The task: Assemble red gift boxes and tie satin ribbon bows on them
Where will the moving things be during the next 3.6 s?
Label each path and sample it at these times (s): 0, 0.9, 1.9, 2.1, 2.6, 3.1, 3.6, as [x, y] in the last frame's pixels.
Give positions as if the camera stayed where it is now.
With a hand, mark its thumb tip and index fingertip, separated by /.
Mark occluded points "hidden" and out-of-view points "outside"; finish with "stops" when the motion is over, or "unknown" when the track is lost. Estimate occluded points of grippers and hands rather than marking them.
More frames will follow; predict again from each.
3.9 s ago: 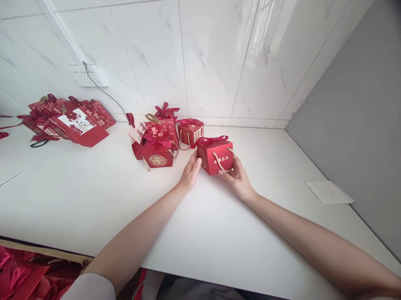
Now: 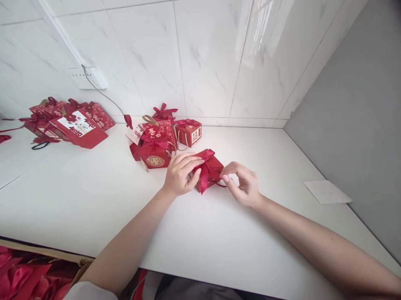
red gift box with satin bow and rope handles: [207, 170] [207, 171] [204, 170] [201, 170] [199, 168] [198, 172] [198, 172]
left hand: [198, 170]/[205, 163] [198, 169]/[204, 163] [201, 185]/[193, 145] [189, 180]/[189, 145] [182, 157]/[182, 163] [185, 163]/[186, 167] [182, 162]/[178, 163]
right hand: [224, 177]/[224, 180] [213, 179]/[219, 190] [233, 167]/[232, 177] [235, 152]/[222, 155] [222, 167]/[213, 159] [223, 167]/[216, 174] [222, 167]/[216, 173]

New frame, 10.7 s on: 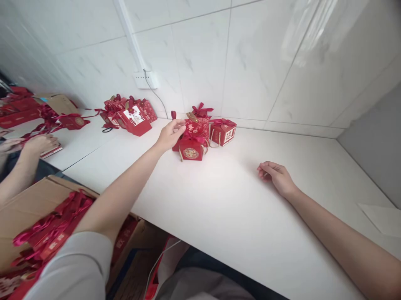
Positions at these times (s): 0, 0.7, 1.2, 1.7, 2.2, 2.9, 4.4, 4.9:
red gift box with satin bow and rope handles: [191, 148] [202, 166] [236, 191] [236, 192] [239, 193] [235, 186] [241, 195] [242, 197]
left hand: [184, 129]/[185, 125] [197, 143]/[199, 139] [230, 190]/[237, 171] [230, 178]/[225, 178] [231, 178]/[221, 184] [231, 180]/[221, 185] [227, 201]/[212, 201] [224, 203]/[213, 205]
right hand: [260, 164]/[259, 171] [258, 162]/[257, 171] [260, 159]/[257, 167] [260, 195]/[259, 195] [260, 178]/[269, 189] [239, 212]/[234, 203] [260, 183]/[268, 191] [259, 185]/[264, 194]

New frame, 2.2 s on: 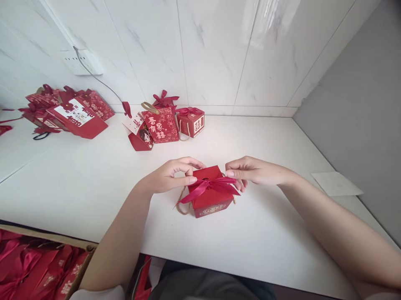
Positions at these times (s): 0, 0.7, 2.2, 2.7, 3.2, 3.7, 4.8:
red gift box with satin bow and rope handles: [210, 193] [204, 187] [212, 194] [212, 197] stops
left hand: [198, 179]/[188, 188] [197, 183]/[187, 190] [195, 208]/[179, 212] [192, 212]/[182, 215] [193, 211]/[184, 213] [180, 214]/[177, 209] [206, 182]/[190, 190]
right hand: [227, 175]/[238, 184] [206, 221]/[201, 211] [227, 181]/[237, 186] [227, 183]/[233, 191] [226, 178]/[232, 187] [225, 176]/[225, 180] [228, 195]/[250, 207]

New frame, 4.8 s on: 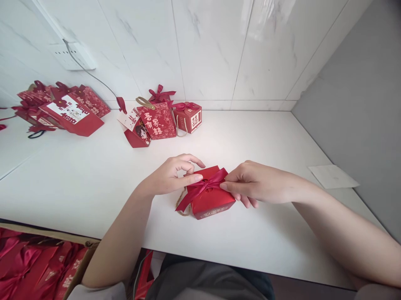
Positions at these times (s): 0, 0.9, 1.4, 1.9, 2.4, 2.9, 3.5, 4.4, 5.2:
red gift box with satin bow and rope handles: [211, 193] [211, 193] [208, 194] [209, 193] [208, 193] [203, 187] [198, 183] [199, 176] [199, 178]
left hand: [202, 177]/[186, 185] [198, 177]/[190, 185] [205, 174]/[198, 187] [204, 171]/[194, 185] [198, 182]/[191, 190] [194, 164]/[200, 172] [190, 159]/[195, 162] [189, 169]/[183, 174] [188, 163]/[182, 175]
right hand: [224, 190]/[246, 201] [232, 195]/[248, 209] [217, 190]/[233, 197] [226, 189]/[240, 193] [230, 211]/[244, 217] [229, 198]/[238, 207] [217, 189]/[230, 205] [217, 171]/[226, 176] [233, 174]/[242, 178]

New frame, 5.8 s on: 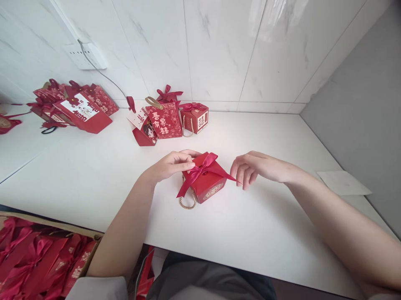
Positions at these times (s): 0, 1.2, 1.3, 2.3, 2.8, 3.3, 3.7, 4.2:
red gift box with satin bow and rope handles: [205, 178] [209, 185] [209, 185] [209, 185] [207, 184] [208, 183] [211, 182] [212, 183]
left hand: [197, 164]/[190, 174] [205, 168]/[193, 179] [204, 166]/[200, 178] [203, 178]/[192, 179] [199, 171]/[189, 179] [199, 170]/[192, 175] [197, 166]/[188, 171] [197, 189]/[180, 192]
right hand: [235, 160]/[235, 178] [238, 164]/[233, 168] [229, 157]/[223, 161] [221, 173]/[228, 181] [221, 173]/[227, 182] [222, 172]/[230, 181] [228, 160]/[232, 181] [226, 173]/[235, 182]

